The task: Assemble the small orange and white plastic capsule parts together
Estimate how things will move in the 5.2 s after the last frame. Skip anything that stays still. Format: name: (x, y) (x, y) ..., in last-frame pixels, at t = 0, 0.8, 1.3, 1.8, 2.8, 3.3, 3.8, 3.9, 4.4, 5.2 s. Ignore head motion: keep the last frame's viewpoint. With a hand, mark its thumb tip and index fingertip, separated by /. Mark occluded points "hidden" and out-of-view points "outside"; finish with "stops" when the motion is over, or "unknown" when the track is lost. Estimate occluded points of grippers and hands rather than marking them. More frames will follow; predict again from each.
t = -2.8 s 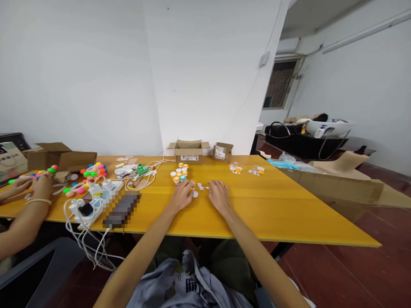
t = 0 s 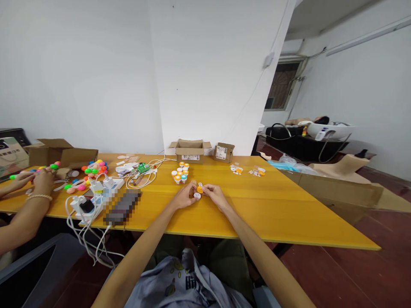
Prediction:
right hand: (200, 188)/(199, 191) (196, 194)/(195, 196) (195, 195)/(192, 199) (195, 196)/(192, 198) (195, 198)/(195, 199) (196, 195)/(194, 196) (196, 196)/(194, 193) (196, 196)/(195, 193) (196, 196)/(193, 193) (211, 189)/(207, 190)

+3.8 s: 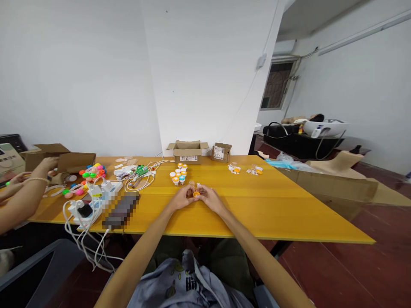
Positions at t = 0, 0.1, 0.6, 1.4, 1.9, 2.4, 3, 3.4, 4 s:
small white printed piece: hidden hidden hidden (207, 188) (199, 186) (192, 186) stops
left hand: (200, 198)/(194, 195) (200, 198)/(195, 195) (199, 198)/(196, 196) (198, 199)/(195, 194) (198, 193)/(197, 188) (195, 188)/(192, 190) (193, 186)/(188, 188) stops
right hand: (195, 197)/(193, 194) (195, 197)/(193, 194) (195, 197)/(192, 194) (210, 189)/(206, 190) (200, 188)/(197, 191) (199, 187)/(195, 190) (205, 191)/(198, 191) (204, 191)/(197, 188) (199, 184)/(197, 182)

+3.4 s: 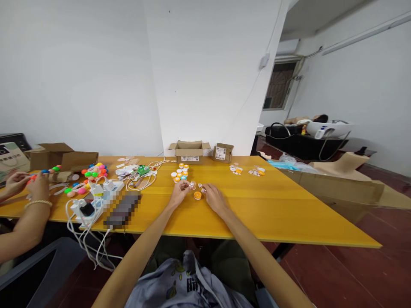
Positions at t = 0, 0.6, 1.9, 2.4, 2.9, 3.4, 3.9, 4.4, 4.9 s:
small white plastic piece: (203, 190) (201, 185) (193, 182) (194, 182) (193, 183) (193, 183) (193, 183) (193, 183) hidden
right hand: (206, 191)/(199, 189) (201, 185)/(199, 182) (192, 182)/(191, 181) (191, 183)/(190, 182) (192, 182)/(191, 182) (191, 183)/(191, 183) stops

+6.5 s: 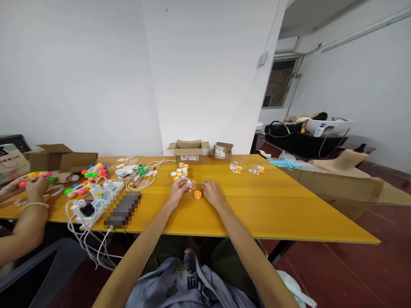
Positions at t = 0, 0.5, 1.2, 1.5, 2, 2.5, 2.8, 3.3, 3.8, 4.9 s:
small white plastic piece: (202, 186) (194, 183) (193, 183) (193, 183) hidden hidden hidden hidden hidden hidden
right hand: (202, 186)/(198, 189) (192, 183)/(189, 185) (191, 183)/(188, 186) (191, 183)/(188, 189) (188, 185)/(187, 188) (191, 182)/(193, 186) (193, 182)/(190, 183) stops

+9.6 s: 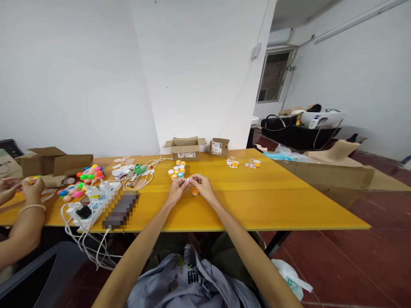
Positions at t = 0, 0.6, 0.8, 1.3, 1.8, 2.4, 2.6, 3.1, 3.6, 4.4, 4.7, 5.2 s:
clear cup with white base: (195, 193) (195, 193) (195, 193) (196, 192) (194, 192) (194, 193) (194, 192) (194, 192) (194, 192) (194, 190) (192, 185) (192, 185)
orange plastic cap: (195, 191) (195, 191) (195, 191) (196, 190) (194, 189) (194, 190) (194, 190) (194, 189) (194, 189) (193, 187) (191, 183) (192, 183)
small white printed piece: (188, 181) (189, 179) (190, 179) (198, 177) (196, 185) hidden hidden hidden hidden (192, 184) (190, 180) (190, 180)
left hand: (191, 181)/(189, 185) (190, 180)/(189, 182) (190, 180)/(189, 181) (199, 192)/(194, 186) (197, 193)/(195, 192) (197, 193)/(196, 192) (197, 193)/(195, 192) (197, 193)/(195, 192) (197, 193)/(195, 193) (197, 190)/(195, 188) (193, 184)/(193, 182) (194, 186)/(193, 181)
right hand: (188, 179)/(188, 181) (189, 178)/(188, 180) (193, 175)/(191, 178) (197, 176)/(196, 177) (194, 186)/(192, 187) (193, 187)/(190, 190) (193, 187)/(190, 190) (193, 187)/(189, 191) (193, 187)/(190, 191) (193, 181)/(193, 185) stops

